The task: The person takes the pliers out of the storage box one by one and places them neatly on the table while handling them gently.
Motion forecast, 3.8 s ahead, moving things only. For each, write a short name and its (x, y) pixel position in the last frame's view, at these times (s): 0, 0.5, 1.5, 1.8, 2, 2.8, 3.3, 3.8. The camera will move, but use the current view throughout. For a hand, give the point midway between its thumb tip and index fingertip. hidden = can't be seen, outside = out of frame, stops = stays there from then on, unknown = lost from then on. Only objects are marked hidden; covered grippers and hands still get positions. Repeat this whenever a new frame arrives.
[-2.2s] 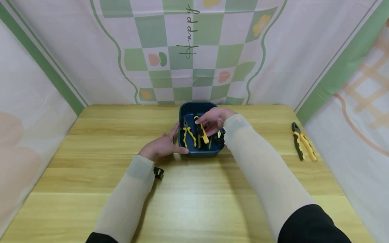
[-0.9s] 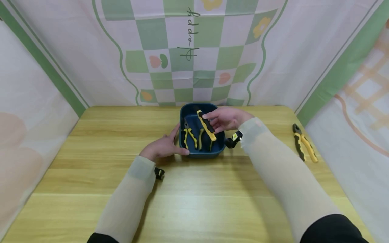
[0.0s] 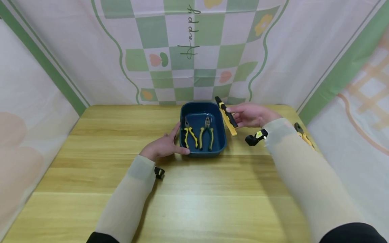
large yellow and black combination pliers: (226, 115) (247, 119) (270, 122) (275, 127) (279, 131) (282, 139) (282, 144) (283, 146)
right hand: (234, 112) (254, 116) (278, 119) (283, 124) (285, 129) (288, 140) stops

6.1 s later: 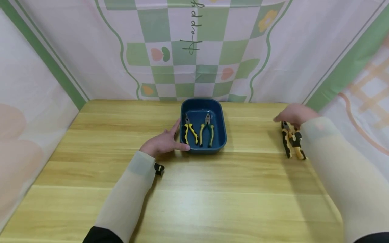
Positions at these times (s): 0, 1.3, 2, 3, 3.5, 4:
right hand: (285, 119) (228, 102) (214, 108) (208, 120) (209, 123) (209, 124)

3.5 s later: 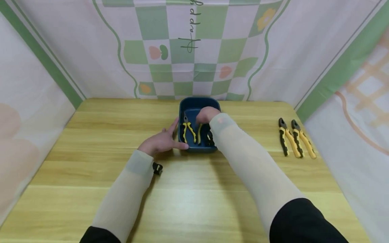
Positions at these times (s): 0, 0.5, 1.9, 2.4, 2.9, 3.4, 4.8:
green and yellow combination pliers: (204, 130) (203, 131) (203, 131) (203, 130) (203, 128) (203, 124) (261, 105)
right hand: (207, 122) (207, 123) (207, 125) (208, 124) (208, 122) (207, 118) (263, 100)

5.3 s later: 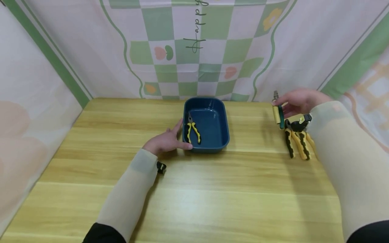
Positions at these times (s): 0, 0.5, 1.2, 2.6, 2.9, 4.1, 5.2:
green and yellow combination pliers: (278, 111) (281, 119) (277, 131) (277, 138) (277, 137) (281, 134) (281, 134)
right hand: (280, 106) (283, 114) (281, 126) (278, 135) unknown

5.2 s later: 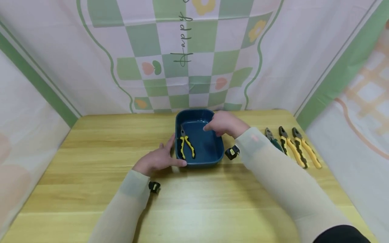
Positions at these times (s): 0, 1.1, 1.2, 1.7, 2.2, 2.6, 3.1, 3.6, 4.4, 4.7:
small yellow and black needle-nose pliers: (185, 142) (185, 142) (185, 142) (187, 145) (187, 146) (190, 145) (196, 144) (196, 142) (198, 129) (208, 120)
right hand: (216, 130) (195, 135) (193, 137) (190, 142) (192, 142) (194, 140) (199, 139) (201, 139) (202, 126) (213, 118)

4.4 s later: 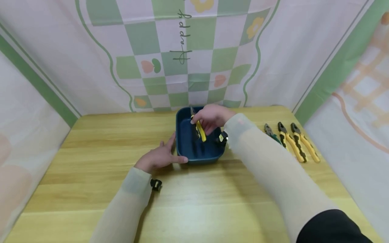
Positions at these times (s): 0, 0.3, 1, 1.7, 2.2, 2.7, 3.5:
small yellow and black needle-nose pliers: (198, 126) (208, 117) (242, 113) (252, 131) (253, 140) (255, 141) (259, 143)
right hand: (202, 124) (213, 116) (248, 112) (257, 132) (258, 141) unknown

